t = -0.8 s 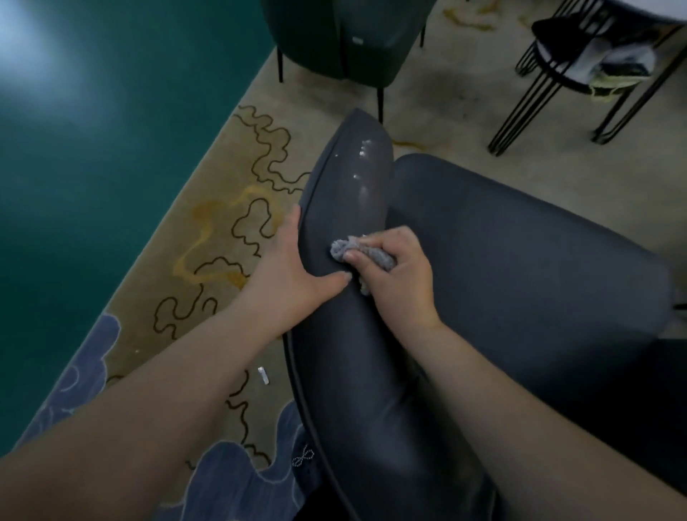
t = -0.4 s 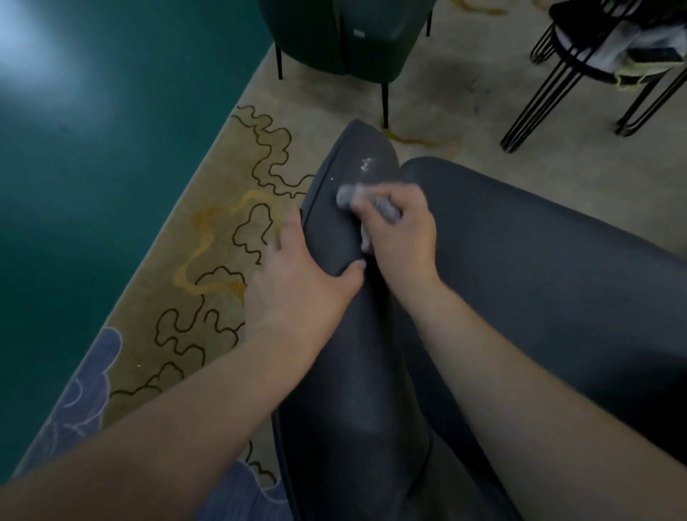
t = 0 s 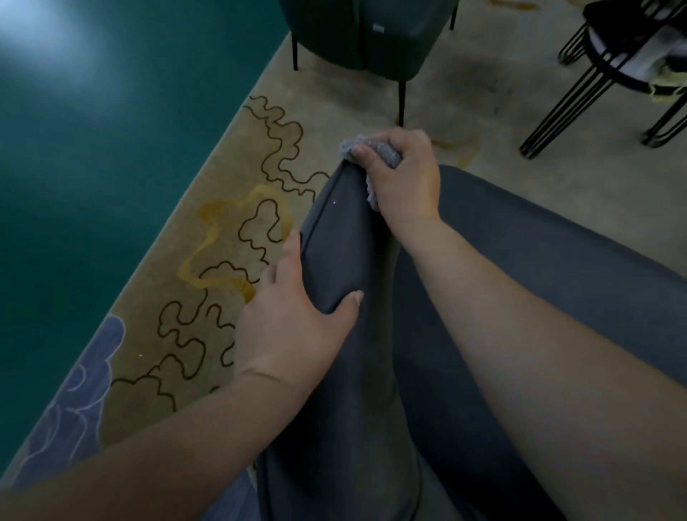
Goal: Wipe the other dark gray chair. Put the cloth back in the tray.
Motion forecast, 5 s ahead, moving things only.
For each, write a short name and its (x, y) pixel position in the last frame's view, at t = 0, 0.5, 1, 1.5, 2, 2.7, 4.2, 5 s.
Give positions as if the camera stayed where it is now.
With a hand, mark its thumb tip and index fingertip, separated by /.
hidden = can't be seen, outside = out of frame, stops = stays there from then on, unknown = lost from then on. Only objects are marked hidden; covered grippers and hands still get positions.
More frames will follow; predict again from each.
gray cloth: (372, 157) (360, 154) (395, 163) (408, 210) (424, 371) (431, 297) outside outside
left hand: (360, 290)/(290, 221) (359, 291)/(293, 221) (359, 293)/(294, 224) (358, 291)/(295, 224) (355, 285)/(295, 222) (211, 263)/(221, 160) outside outside
right hand: (351, 143)/(356, 143) (335, 145)/(343, 140) (380, 152)/(386, 148) (403, 205)/(403, 205) (408, 364)/(408, 364) (417, 284)/(442, 266) outside outside

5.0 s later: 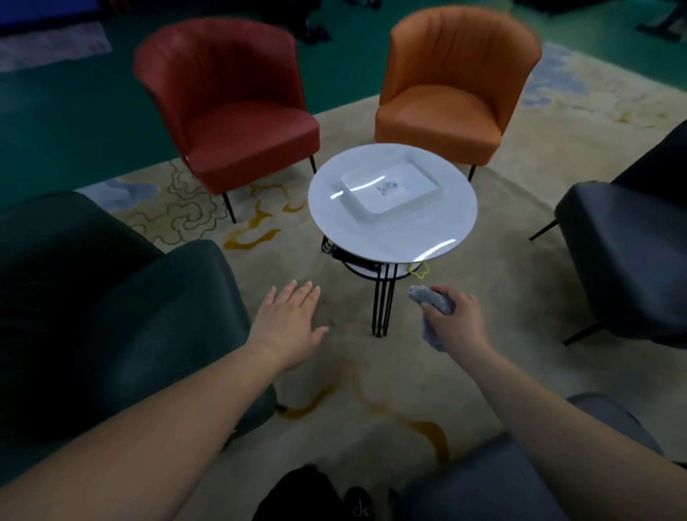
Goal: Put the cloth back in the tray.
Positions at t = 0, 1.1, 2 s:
gray cloth: (432, 306) (469, 149) (420, 154)
left hand: (329, 320)/(318, 278) (394, 176)/(379, 161) (390, 188)/(374, 171)
right hand: (424, 305)/(426, 293) (467, 145)/(462, 145) (419, 154)/(414, 152)

